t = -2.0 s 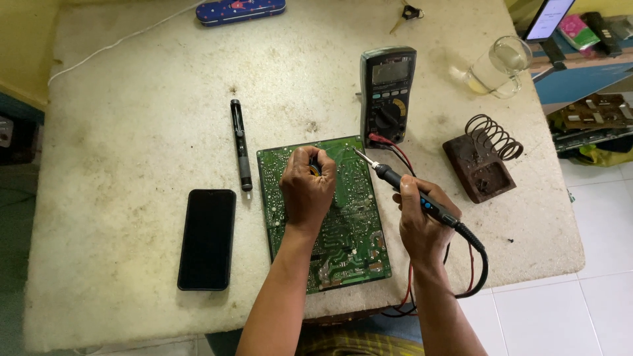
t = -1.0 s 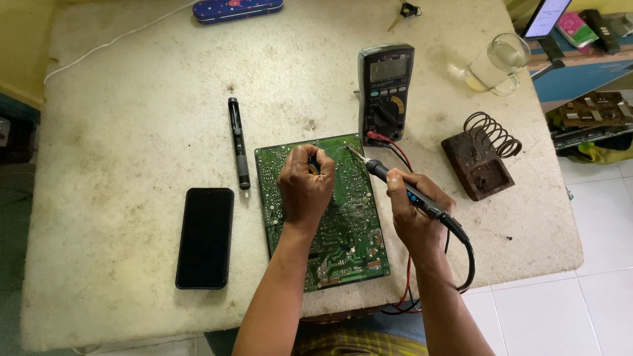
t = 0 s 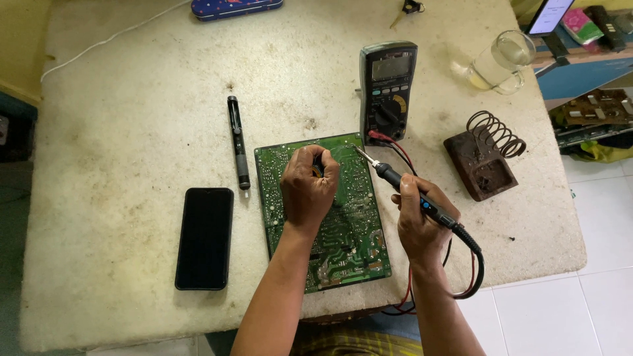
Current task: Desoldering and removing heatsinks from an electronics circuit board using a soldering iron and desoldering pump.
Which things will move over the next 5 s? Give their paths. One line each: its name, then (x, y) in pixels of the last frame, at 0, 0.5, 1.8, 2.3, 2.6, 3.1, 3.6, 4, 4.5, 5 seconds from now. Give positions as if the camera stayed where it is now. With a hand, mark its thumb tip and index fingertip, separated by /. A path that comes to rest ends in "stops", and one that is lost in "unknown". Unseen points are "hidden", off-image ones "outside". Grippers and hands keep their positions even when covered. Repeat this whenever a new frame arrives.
black soldering iron: (413, 195) (413, 192) (415, 196) (412, 196) (412, 195) (413, 196) (425, 209) stops
right hand: (407, 177)/(403, 177) (405, 171)/(400, 177) (405, 177)/(402, 181) (402, 177)/(400, 178) (402, 177)/(400, 178) (405, 178)/(401, 180) (419, 191)/(414, 191) (415, 189)/(411, 190) stops

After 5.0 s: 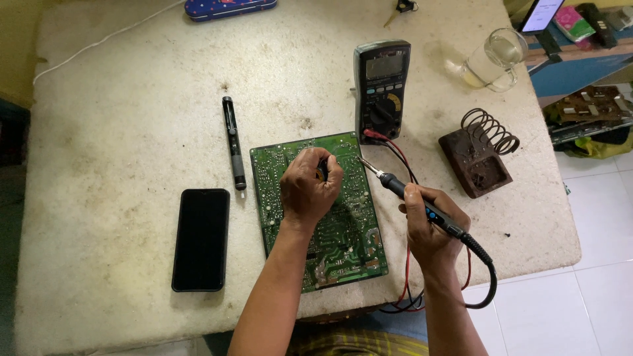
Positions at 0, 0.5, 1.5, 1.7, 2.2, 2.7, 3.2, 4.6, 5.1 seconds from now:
black soldering iron: (419, 204) (425, 209) (427, 221) stops
left hand: (329, 157)/(329, 162) (327, 161)/(329, 166) (333, 168)/(333, 171) stops
right hand: (409, 185)/(407, 185) (418, 192)/(413, 193) (419, 201)/(415, 205) (419, 201)/(415, 206) (418, 203)/(414, 206) (418, 203)/(413, 205) (418, 207)/(414, 212) stops

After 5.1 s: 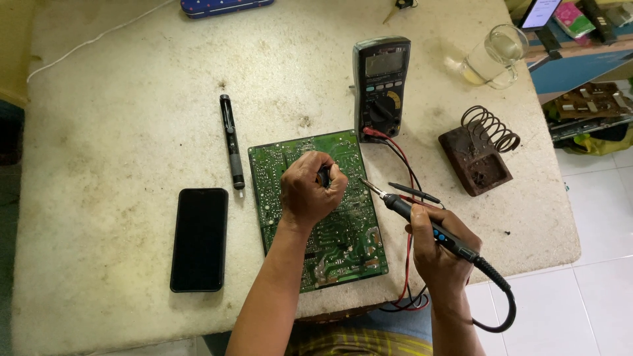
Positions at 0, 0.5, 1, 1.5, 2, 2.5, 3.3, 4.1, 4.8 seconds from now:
black soldering iron: (426, 224) (423, 215) (422, 213) (417, 203) (418, 202) (417, 201) (424, 202) (481, 278) (456, 268)
spool of solder wire: (322, 177) (320, 174) (321, 174) (317, 169) (319, 169) (319, 169) (311, 167) (359, 332) (331, 264)
left hand: (331, 169)/(330, 170) (329, 164)/(328, 168) (328, 164)/(329, 167) (321, 156)/(324, 160) (324, 156)/(326, 162) (325, 158)/(326, 163) (318, 155)/(320, 158) (384, 320)/(383, 320) (347, 245)/(341, 247)
right hand: (419, 208)/(413, 215) (417, 195)/(412, 201) (415, 193)/(410, 199) (412, 183)/(407, 189) (410, 180)/(406, 187) (409, 180)/(405, 188) (417, 188)/(415, 186) (445, 318)/(495, 304) (459, 270)/(446, 249)

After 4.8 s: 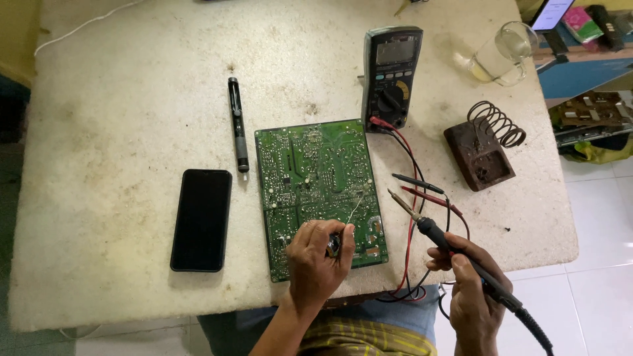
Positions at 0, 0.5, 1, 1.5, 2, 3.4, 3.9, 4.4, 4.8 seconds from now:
black soldering iron: (457, 255) (446, 235) (441, 233) (440, 235) (438, 259) (402, 219) (401, 219) (401, 220) (406, 222)
spool of solder wire: (332, 245) (345, 240) (345, 240) (344, 240) (346, 297) (292, 222) stops
left hand: (350, 227)/(344, 229) (360, 224)/(353, 226) (360, 224)/(353, 225) (359, 224)/(353, 225) (373, 289)/(363, 289) (306, 205)/(303, 211) stops
right hand: (459, 258)/(448, 237) (448, 230)/(431, 217) (443, 227)/(426, 215) (440, 229)/(426, 217) (412, 278)/(439, 267) (413, 212)/(392, 207) (410, 212)/(390, 206) (411, 213)/(391, 207) (420, 217)/(398, 210)

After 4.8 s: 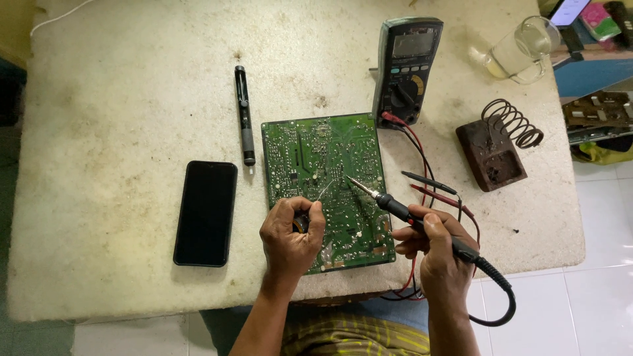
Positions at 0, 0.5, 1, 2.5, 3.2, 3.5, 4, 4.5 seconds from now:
black soldering iron: (417, 223) (415, 221) (414, 220) (417, 225) (428, 260) (448, 274) (603, 206) (545, 178)
spool of solder wire: (301, 222) (299, 223) (300, 223) (300, 225) (321, 303) (322, 319) (262, 295) (204, 271)
left hand: (316, 205)/(313, 212) (317, 206)/(314, 214) (317, 207)/(314, 214) (318, 208)/(314, 217) (350, 293)/(344, 295) (345, 304)/(348, 301) (231, 245)/(232, 244) (224, 249)/(223, 243)
right hand: (432, 218)/(409, 210) (429, 214)/(405, 209) (428, 216)/(405, 210) (429, 219)/(406, 214) (403, 292)/(439, 285) (429, 304)/(463, 302) (629, 210)/(602, 199) (568, 186)/(532, 178)

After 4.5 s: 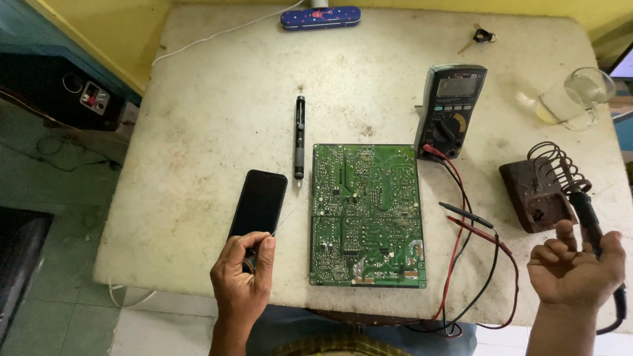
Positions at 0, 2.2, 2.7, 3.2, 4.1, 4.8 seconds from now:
spool of solder wire: (248, 263) (330, 125) stops

